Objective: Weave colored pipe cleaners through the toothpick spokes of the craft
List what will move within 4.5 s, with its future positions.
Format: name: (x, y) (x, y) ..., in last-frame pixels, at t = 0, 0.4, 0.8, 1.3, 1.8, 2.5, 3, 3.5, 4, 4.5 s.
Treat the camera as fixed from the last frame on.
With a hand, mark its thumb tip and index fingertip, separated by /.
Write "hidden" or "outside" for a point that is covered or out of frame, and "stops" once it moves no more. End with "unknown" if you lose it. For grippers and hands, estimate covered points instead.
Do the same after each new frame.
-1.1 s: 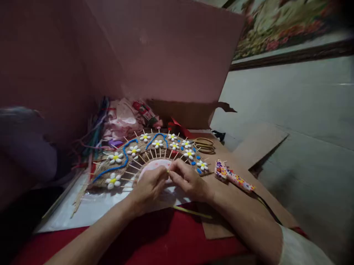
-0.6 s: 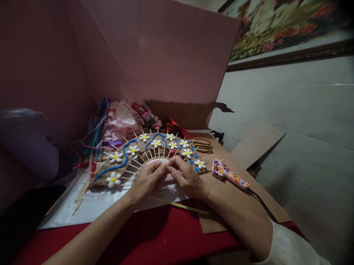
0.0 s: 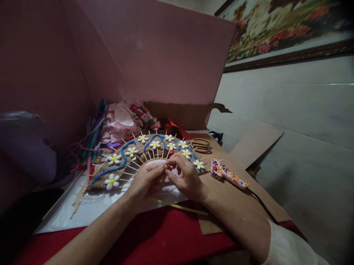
left hand: (167, 164)/(169, 171) (167, 166)/(166, 173) (166, 166)/(165, 176) (167, 168)/(168, 175) (164, 172)/(168, 175) (167, 171)/(169, 175) (163, 172)/(165, 179) (165, 166)/(162, 176) (166, 169)/(166, 177) (166, 171)/(166, 177)

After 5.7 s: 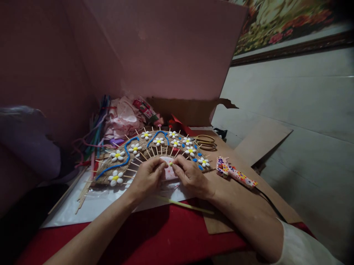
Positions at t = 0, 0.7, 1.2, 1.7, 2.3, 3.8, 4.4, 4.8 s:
right hand: (173, 167)/(172, 170) (176, 171)/(170, 174) (177, 172)/(170, 174) (172, 169)/(170, 167) (172, 167)/(173, 169) (174, 167)/(170, 167) (218, 145)/(215, 148) (231, 177)/(224, 170)

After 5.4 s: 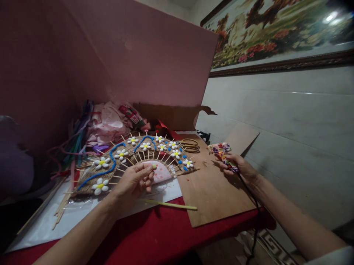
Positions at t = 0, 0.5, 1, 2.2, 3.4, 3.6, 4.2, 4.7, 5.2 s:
small yellow-green pipe cleaner coil: (155, 166) (156, 170) (158, 173) stops
floral-patterned hot glue gun: (223, 155) (205, 168) (187, 176) stops
left hand: (156, 167)/(155, 170) (158, 171)/(156, 176) (161, 174)/(160, 177) (161, 174)/(158, 180) (159, 173)/(160, 176) (160, 173)/(159, 178) stops
right hand: (222, 156)/(218, 158) (203, 174)/(199, 179) (181, 184)/(187, 199) (180, 184)/(185, 197) (179, 183)/(186, 196) stops

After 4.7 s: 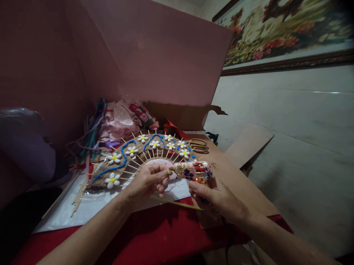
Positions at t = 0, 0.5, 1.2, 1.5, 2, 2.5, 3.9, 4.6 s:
small yellow-green pipe cleaner coil: (170, 172) (169, 171) (169, 171) (169, 171) (168, 170) (167, 169) (135, 140) hidden
floral-patterned hot glue gun: (197, 175) (200, 174) (199, 176) (201, 176) (201, 178) (228, 149) (226, 175) (226, 175)
left hand: (171, 173)/(167, 180) (171, 172)/(169, 178) (170, 171)/(167, 178) (172, 171)/(168, 178) (170, 172)/(170, 175) (169, 170)/(165, 174) (137, 142)/(137, 144) (144, 127)/(142, 129)
right hand: (189, 183)/(194, 194) (191, 181)/(196, 194) (190, 182)/(196, 197) (191, 183)/(199, 199) (192, 185)/(199, 199) (217, 154)/(220, 163) (150, 166)/(154, 165) (150, 172)/(153, 168)

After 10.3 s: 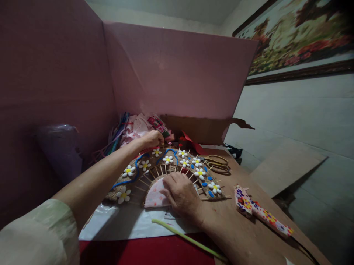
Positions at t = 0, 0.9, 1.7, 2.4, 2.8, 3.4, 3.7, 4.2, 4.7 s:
long yellow-green pipe cleaner: (187, 238) (187, 238) (187, 238) (187, 207) (185, 219) (173, 233) stops
left hand: (157, 142)/(163, 144) (157, 119)/(158, 133) (179, 191)/(176, 201) (179, 207)/(180, 216) (177, 217)/(182, 221) (172, 199)/(173, 207) (172, 194)/(170, 206) (167, 180)/(168, 188) (133, 139)/(135, 149)
right hand: (161, 190)/(165, 186) (165, 187)/(166, 184) (190, 170)/(186, 176) (192, 164)/(189, 175) (202, 158)/(198, 167) (182, 181)/(182, 192) (178, 185)/(179, 196) (174, 189)/(173, 199) (170, 189)/(173, 199)

